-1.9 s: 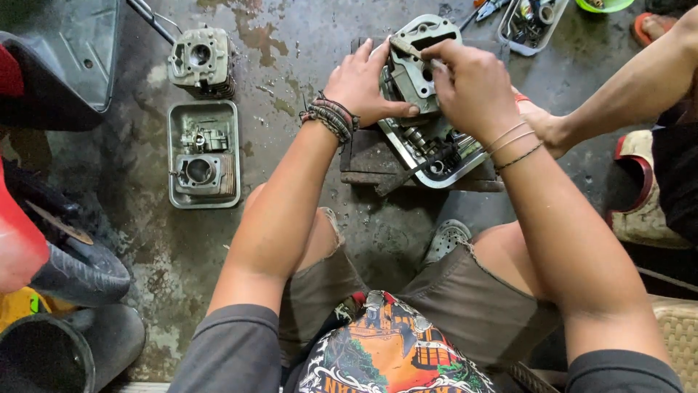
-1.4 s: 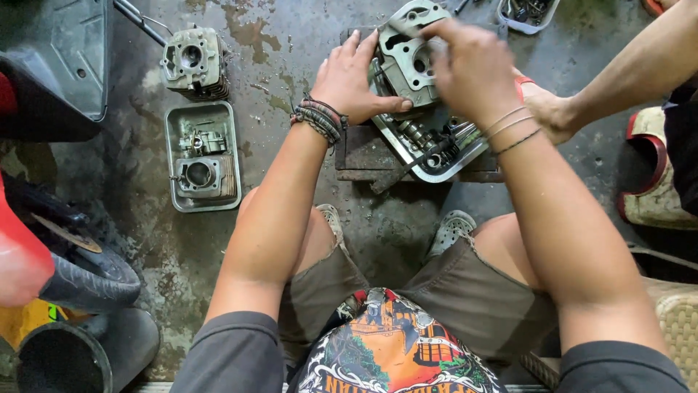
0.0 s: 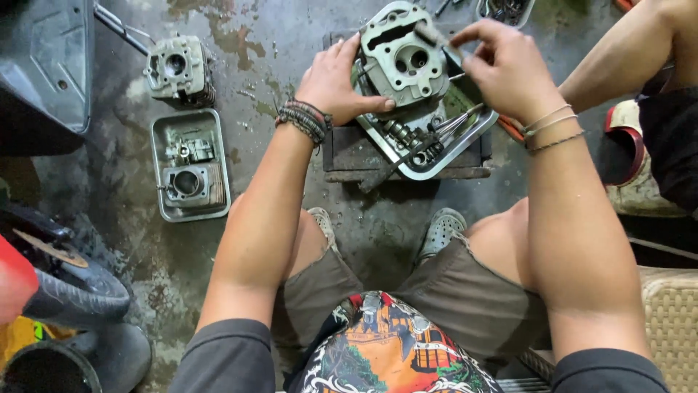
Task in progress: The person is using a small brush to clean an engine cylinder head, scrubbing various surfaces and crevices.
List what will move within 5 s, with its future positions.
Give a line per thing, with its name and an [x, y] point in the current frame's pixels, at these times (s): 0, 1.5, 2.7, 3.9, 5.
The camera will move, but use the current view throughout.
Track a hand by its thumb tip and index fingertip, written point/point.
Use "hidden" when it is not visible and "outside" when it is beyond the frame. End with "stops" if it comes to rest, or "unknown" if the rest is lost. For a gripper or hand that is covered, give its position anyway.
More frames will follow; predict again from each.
small cleaning brush: [442, 42] [402, 76] [403, 52] [414, 50] [431, 35]
right hand: [469, 61]/[457, 47] [425, 68]/[445, 63] [425, 42]/[439, 48] [430, 50]/[443, 47] [453, 33]/[467, 39]

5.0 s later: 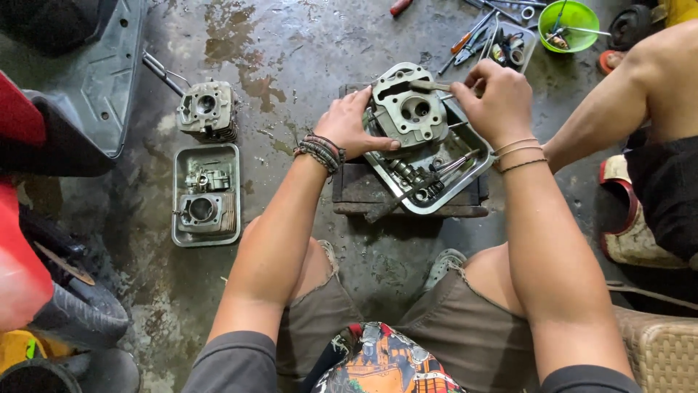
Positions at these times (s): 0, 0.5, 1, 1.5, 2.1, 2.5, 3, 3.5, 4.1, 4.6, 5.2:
small cleaning brush: [438, 86] [424, 101] [420, 101] [438, 90] [417, 102] [424, 99] [442, 87] [434, 90] [415, 103] [435, 91] [409, 111]
right hand: [458, 86]/[470, 91] [438, 98]/[453, 100] [436, 97]/[447, 98] [458, 81]/[469, 85] [430, 103]/[441, 101] [439, 95]/[447, 97] [462, 78]/[468, 82] [451, 83]/[457, 85] [431, 103]/[438, 99] [454, 83]/[459, 90] [426, 110]/[433, 107]

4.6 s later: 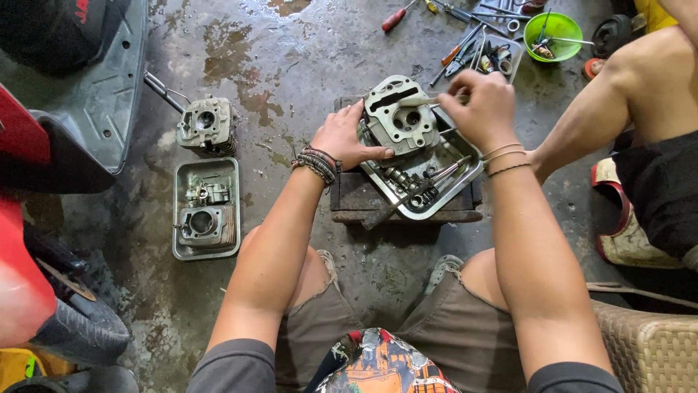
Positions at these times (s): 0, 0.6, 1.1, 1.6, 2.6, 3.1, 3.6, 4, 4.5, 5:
small cleaning brush: [428, 100] [403, 120] [410, 114] [425, 106] [410, 125] [440, 130] [429, 95] [419, 132] [446, 131] [441, 102]
right hand: [446, 92]/[451, 99] [420, 118]/[427, 116] [425, 113]/[433, 111] [441, 107]/[452, 108] [425, 126]/[432, 123] [457, 130]/[465, 127] [444, 98]/[456, 98] [432, 131]/[442, 127] [463, 131]/[471, 127] [456, 105]/[466, 103]

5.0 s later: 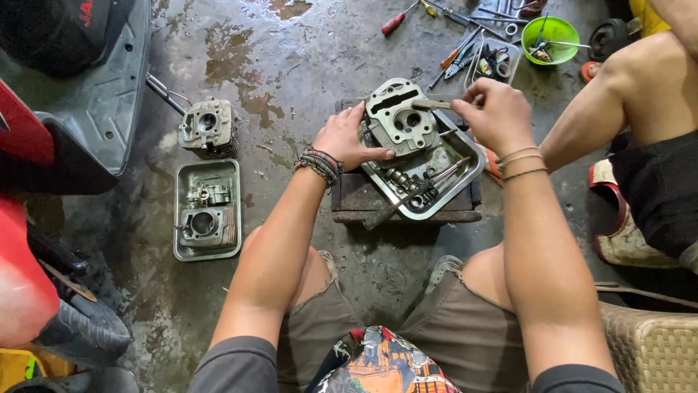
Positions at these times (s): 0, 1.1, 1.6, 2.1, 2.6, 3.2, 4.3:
small cleaning brush: [440, 105] [409, 135] [438, 134] [440, 114] [408, 107] [394, 120] [451, 108]
right hand: [454, 108]/[464, 106] [422, 133]/[432, 132] [455, 134]/[464, 131] [458, 117]/[467, 116] [422, 109]/[433, 109] [410, 119]/[420, 117] [467, 113]/[476, 113]

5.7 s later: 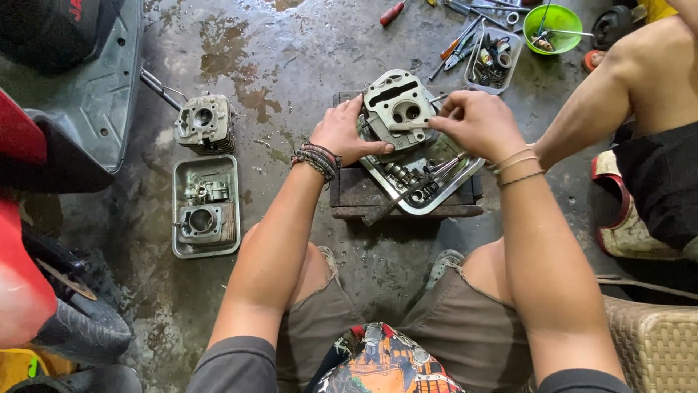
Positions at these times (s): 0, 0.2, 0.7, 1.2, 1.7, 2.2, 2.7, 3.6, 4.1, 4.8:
small cleaning brush: [418, 126] [442, 107] [426, 129] [424, 120] [411, 115] [432, 101] [444, 98] [423, 121] [414, 110] [419, 119]
right hand: [435, 126]/[443, 124] [462, 111]/[471, 111] [444, 129]/[453, 126] [439, 121]/[446, 118] [427, 119]/[434, 116] [448, 104]/[456, 104] [461, 98]/[472, 104] [442, 121]/[449, 119] [432, 110]/[442, 114] [434, 121]/[443, 118]

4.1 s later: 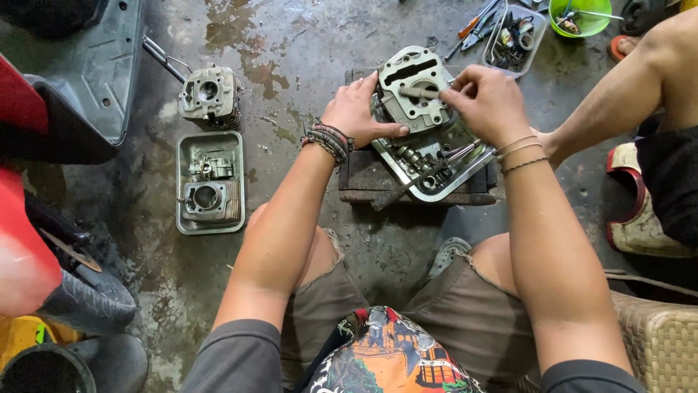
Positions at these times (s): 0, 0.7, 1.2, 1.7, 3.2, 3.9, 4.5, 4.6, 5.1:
small cleaning brush: [428, 94] [432, 103] [434, 86] [460, 79] [426, 98] [429, 106] [426, 113] [444, 113] [423, 120]
right hand: [447, 95]/[457, 99] [447, 106]/[457, 103] [451, 88]/[461, 93] [479, 79]/[489, 87] [446, 98]/[452, 100] [451, 106]/[460, 105] [444, 109]/[458, 110] [466, 109]/[478, 110] [441, 121]/[453, 122]

